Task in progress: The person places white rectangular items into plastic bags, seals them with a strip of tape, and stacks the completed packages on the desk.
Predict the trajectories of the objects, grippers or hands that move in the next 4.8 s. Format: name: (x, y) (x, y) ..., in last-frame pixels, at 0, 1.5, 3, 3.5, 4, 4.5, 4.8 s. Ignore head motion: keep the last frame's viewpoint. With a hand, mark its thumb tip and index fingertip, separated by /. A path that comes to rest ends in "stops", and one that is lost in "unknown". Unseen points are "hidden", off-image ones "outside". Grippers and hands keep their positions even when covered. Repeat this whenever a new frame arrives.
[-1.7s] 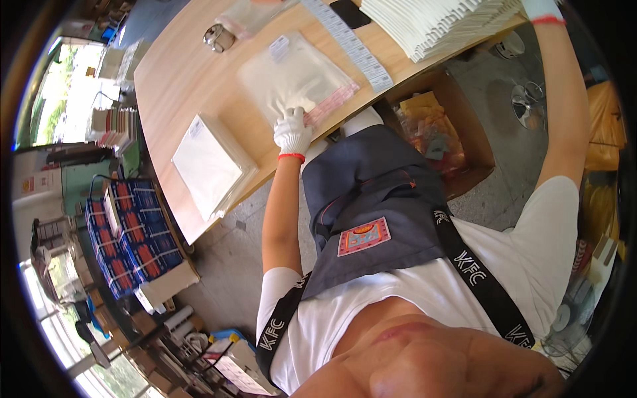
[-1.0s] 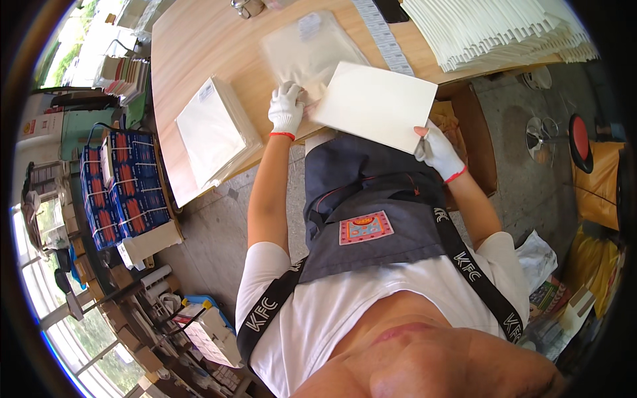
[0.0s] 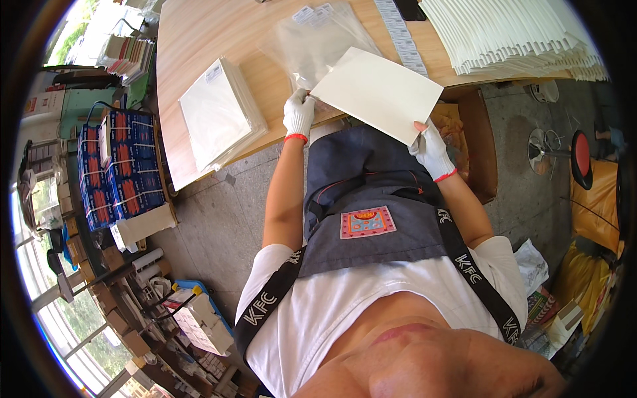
white booklet: (378, 94) (351, 75) (343, 80) (342, 80) (339, 92) (294, 72) (212, 113)
clear plastic bag: (314, 50) (351, 77) (344, 83) (343, 82) (339, 92) (294, 72) (212, 113)
left hand: (310, 99)/(312, 98) (352, 142)/(358, 143) (324, 143)/(326, 144) (333, 143)/(333, 140) (309, 134)/(314, 140) (263, 135)/(264, 141) (194, 158)/(194, 152)
right hand: (416, 122)/(410, 112) (369, 126)/(364, 123) (477, 154)/(480, 156) (396, 113)/(391, 107) (401, 98)/(396, 111) (353, 107)/(350, 110) (249, 120)/(258, 120)

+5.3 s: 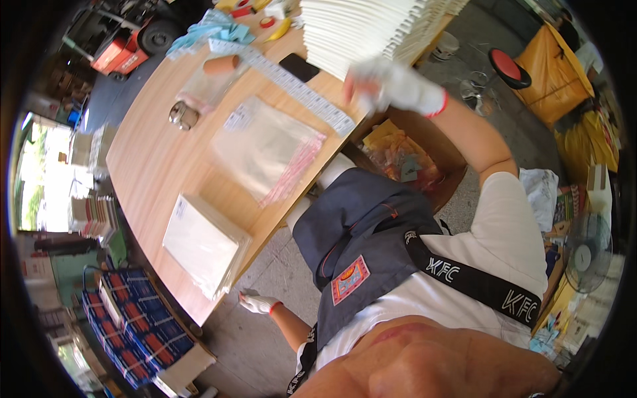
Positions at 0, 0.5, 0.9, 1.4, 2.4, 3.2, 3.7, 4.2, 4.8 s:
white booklet: hidden hidden hidden (329, 158) (299, 163) (293, 149) (291, 151) (293, 153) (292, 162)
clear plastic bag: (269, 149) (269, 149) (269, 149) (252, 139) (257, 156) (295, 151) (294, 154) (295, 155) (293, 162)
left hand: (242, 297)/(238, 292) (265, 252)/(265, 244) (293, 189)/(283, 180) (261, 181)/(257, 176) (274, 184)/(274, 180) (305, 206)/(309, 206) (302, 209)/(309, 211) (303, 216)/(305, 216) (303, 215)/(301, 214)
right hand: (356, 85)/(352, 100) outside outside (370, 127)/(355, 127) (341, 153)/(336, 151) (325, 181)/(311, 171) (312, 208)/(313, 203) (418, 129)/(415, 131) (342, 165)/(343, 162)

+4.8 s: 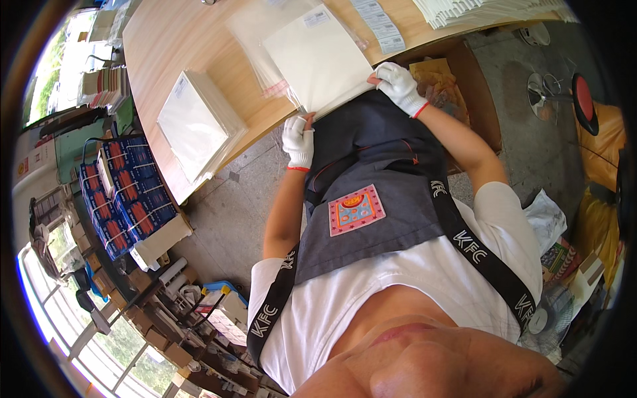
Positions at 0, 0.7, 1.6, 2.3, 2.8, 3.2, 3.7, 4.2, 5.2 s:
white booklet: (318, 60) (311, 62) (191, 129) stops
clear plastic bag: (318, 60) (310, 62) (191, 129) stops
white booklet: hidden hidden hidden hidden (557, 12) (364, 88) (353, 68) (341, 78) (308, 53)
clear plastic bag: hidden hidden (294, 36) (294, 36) (294, 36) (290, 26) (285, 27) (294, 39) (312, 56)
left hand: (312, 118)/(310, 116) (296, 111)/(294, 121) (224, 181)/(226, 172) (281, 135)/(282, 126) (300, 84)/(295, 71) (281, 71)/(279, 62) (278, 82)/(283, 69) (307, 85)/(300, 79) (320, 116)/(327, 113)
right hand: (373, 82)/(376, 79) (373, 70)/(369, 73) (328, 51)/(316, 53) unknown

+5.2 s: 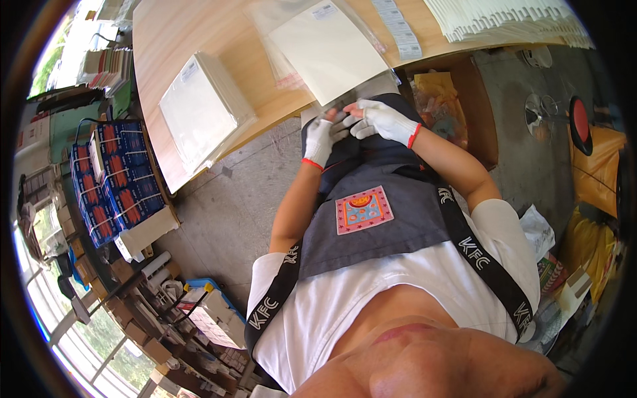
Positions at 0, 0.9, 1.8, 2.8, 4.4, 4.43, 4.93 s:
white booklet: (326, 51) (328, 58) (327, 66) (198, 103) (197, 109) stops
clear plastic bag: (328, 55) (329, 61) (326, 67) (199, 103) (197, 109) stops
white booklet: hidden hidden hidden hidden (413, 33) (408, 46) (384, 99)
clear plastic bag: hidden hidden hidden (314, 31) (289, 19) (294, 15) (318, 24)
left hand: (330, 114)/(336, 113) (317, 125)/(320, 125) (301, 115)/(299, 114) (190, 160)/(187, 151) (305, 66)/(303, 57) (304, 65)/(302, 56) (309, 70)/(307, 59)
right hand: (355, 107)/(347, 110) (474, 95)/(468, 92) (386, 72)/(386, 82) (242, 107)/(252, 109) (491, 41)/(472, 31) (479, 50)/(459, 40) (434, 94)/(418, 86)

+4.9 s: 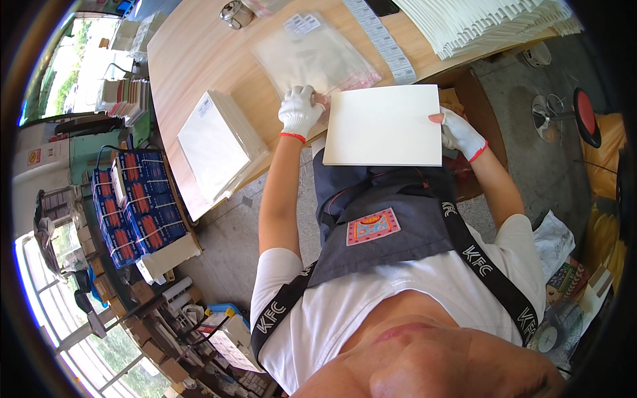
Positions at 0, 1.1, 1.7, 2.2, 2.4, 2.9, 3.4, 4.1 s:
white booklet: (383, 125) (366, 108) (337, 80) (338, 84) (337, 88) (337, 87) (335, 97) (305, 89)
clear plastic bag: (315, 60) (313, 67) (338, 84) (339, 88) (338, 91) (339, 90) (335, 97) (304, 89)
left hand: (313, 104)/(311, 93) (326, 114)/(320, 109) (353, 142)/(359, 138) (334, 148)/(340, 147) (332, 149)/(339, 148) (333, 146)/(334, 136) (319, 146)/(317, 145) (291, 149)/(289, 159)
right hand: (429, 114)/(415, 108) (412, 124)/(404, 122) (375, 124)/(365, 125) (344, 147)/(347, 141) (358, 144)/(357, 140) (450, 126)/(447, 114) (381, 109)/(386, 111) (370, 110)/(370, 113)

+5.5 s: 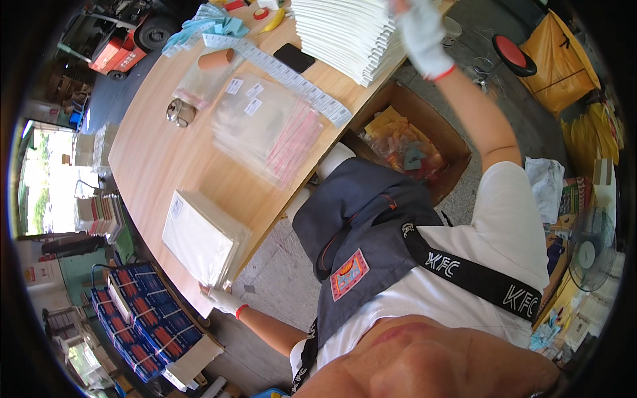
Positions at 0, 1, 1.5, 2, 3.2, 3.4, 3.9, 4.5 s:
white booklet: hidden (412, 37) (335, 171) (323, 158) (281, 149) (282, 148) (286, 153) (289, 164)
clear plastic bag: (261, 137) (261, 137) (260, 142) (258, 143) (284, 152) (285, 151) (289, 156) (289, 164)
left hand: (206, 293)/(198, 287) (288, 179)/(277, 172) (269, 182)/(268, 172) (280, 187)/(270, 176) (303, 204)/(309, 204) (302, 205)/(308, 205) (295, 215)/(292, 210) (293, 214)/(291, 211)
right hand: (390, 4)/(384, 4) (438, 18)/(425, 16) (372, 146)/(365, 149) (366, 149)/(358, 147) (311, 201)/(311, 193) (311, 206)/(310, 198) (423, 144)/(423, 142) (333, 159)/(336, 157)

